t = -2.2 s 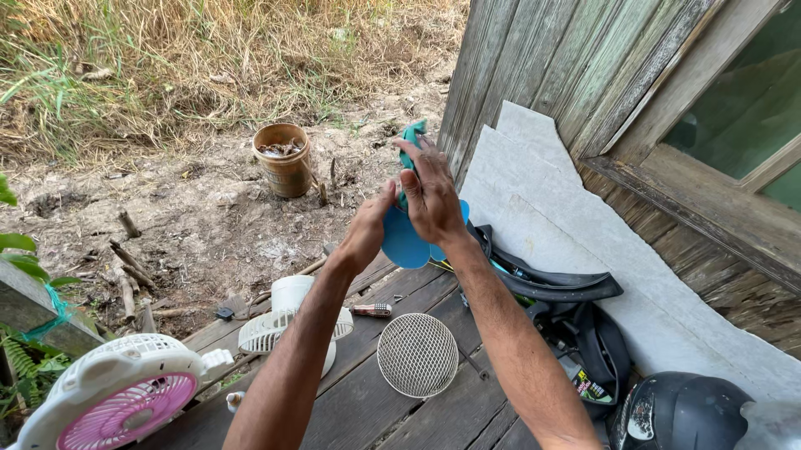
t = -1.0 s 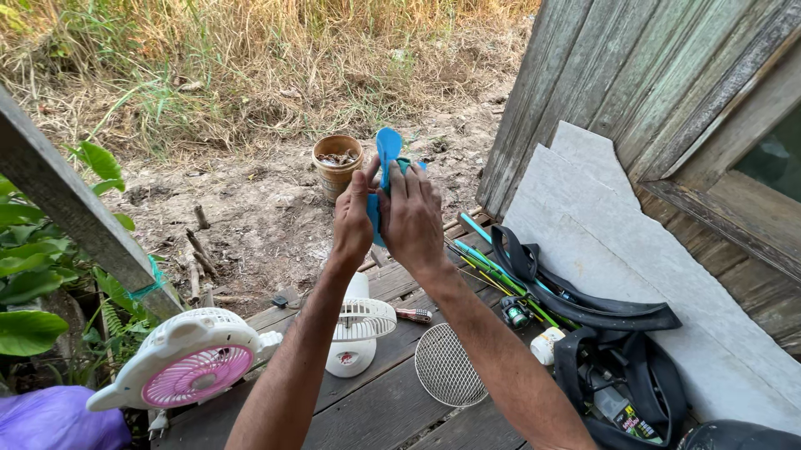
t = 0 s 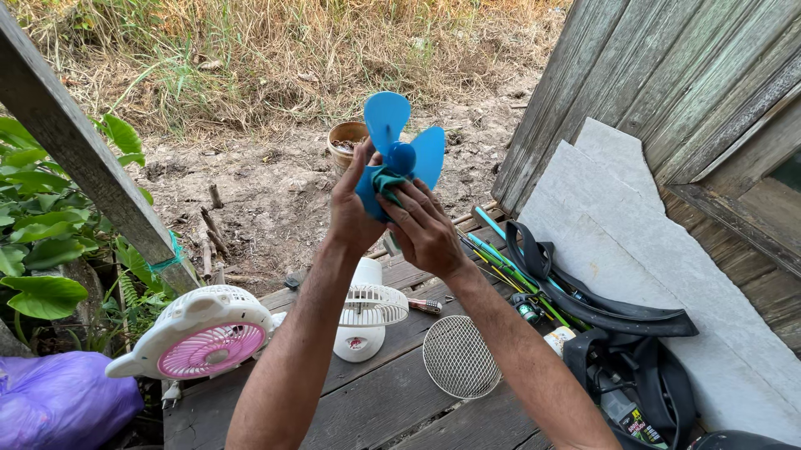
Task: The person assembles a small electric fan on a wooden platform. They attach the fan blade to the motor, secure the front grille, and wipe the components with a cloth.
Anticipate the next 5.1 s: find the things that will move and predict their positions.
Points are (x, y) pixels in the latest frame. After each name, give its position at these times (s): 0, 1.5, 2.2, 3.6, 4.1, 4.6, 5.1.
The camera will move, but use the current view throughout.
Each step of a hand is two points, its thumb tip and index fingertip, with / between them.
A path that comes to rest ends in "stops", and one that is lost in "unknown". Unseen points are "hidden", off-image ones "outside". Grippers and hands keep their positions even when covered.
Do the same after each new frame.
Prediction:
blue fan blade: (400, 156) (416, 172) (430, 176) (398, 159) (386, 167) (363, 166) (408, 163)
teal green cloth: (387, 184) (442, 146) (459, 168) (423, 216) (420, 193) (415, 205) (437, 205)
left hand: (352, 151)/(380, 131) (364, 155)/(397, 149) (385, 157)/(418, 163) (386, 146)/(348, 131) (409, 166)/(350, 126) (393, 160)/(317, 112) (421, 193)/(405, 150)
right hand: (390, 222)/(382, 196) (440, 178)/(457, 137) (465, 154)/(477, 137) (443, 177)/(425, 168) (425, 154)/(409, 147) (403, 164)/(409, 190) (427, 151)/(441, 193)

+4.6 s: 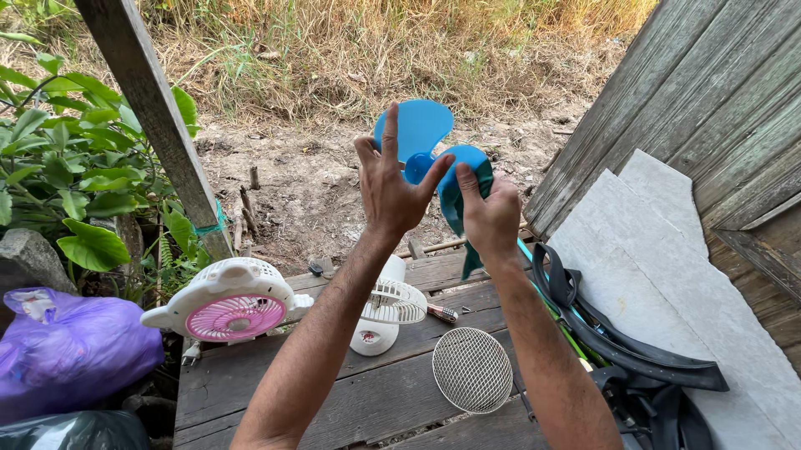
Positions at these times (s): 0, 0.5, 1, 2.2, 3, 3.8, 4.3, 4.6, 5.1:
blue fan blade: (422, 165) (464, 169) (489, 239) (479, 217) (451, 166) (464, 157) (459, 181) (455, 184) (467, 191)
teal green cloth: (466, 210) (487, 214) (475, 186) (500, 182) (488, 190) (504, 191) (541, 195) (474, 205) (463, 242)
left hand: (451, 163)/(387, 109) (472, 199)/(461, 156) (483, 259)/(486, 236) (457, 202)/(478, 199) (440, 171)/(465, 172) (437, 166)/(454, 143) (432, 174)/(451, 166) (444, 180)/(461, 180) (468, 207)/(471, 204)
right hand: (462, 168)/(461, 195) (486, 159)/(491, 202) (475, 164)/(480, 199) (506, 190)/(504, 167) (449, 200)/(477, 171) (493, 196)/(507, 169) (547, 169)/(560, 165) (481, 205)/(475, 180) (477, 203)/(476, 200)

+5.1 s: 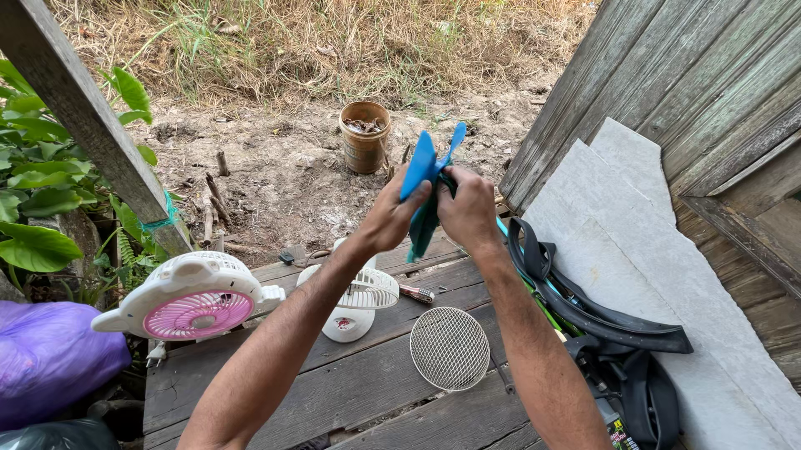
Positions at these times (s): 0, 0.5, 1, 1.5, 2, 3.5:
blue fan blade: (428, 166) (449, 185) (436, 182) (412, 207) (379, 197) (343, 204)
teal green cloth: (425, 220) (435, 239) (431, 248) (438, 203) (437, 234) (401, 243)
left hand: (428, 183)/(433, 180) (436, 220)/(447, 174) (437, 207)/(439, 171) (416, 201)/(416, 204) (378, 194)/(378, 195) (348, 204)/(347, 189)
right hand: (438, 178)/(438, 175) (455, 184)/(441, 194) (444, 201)/(448, 198) (438, 210)/(433, 199) (449, 187)/(440, 180) (385, 207)/(388, 201)

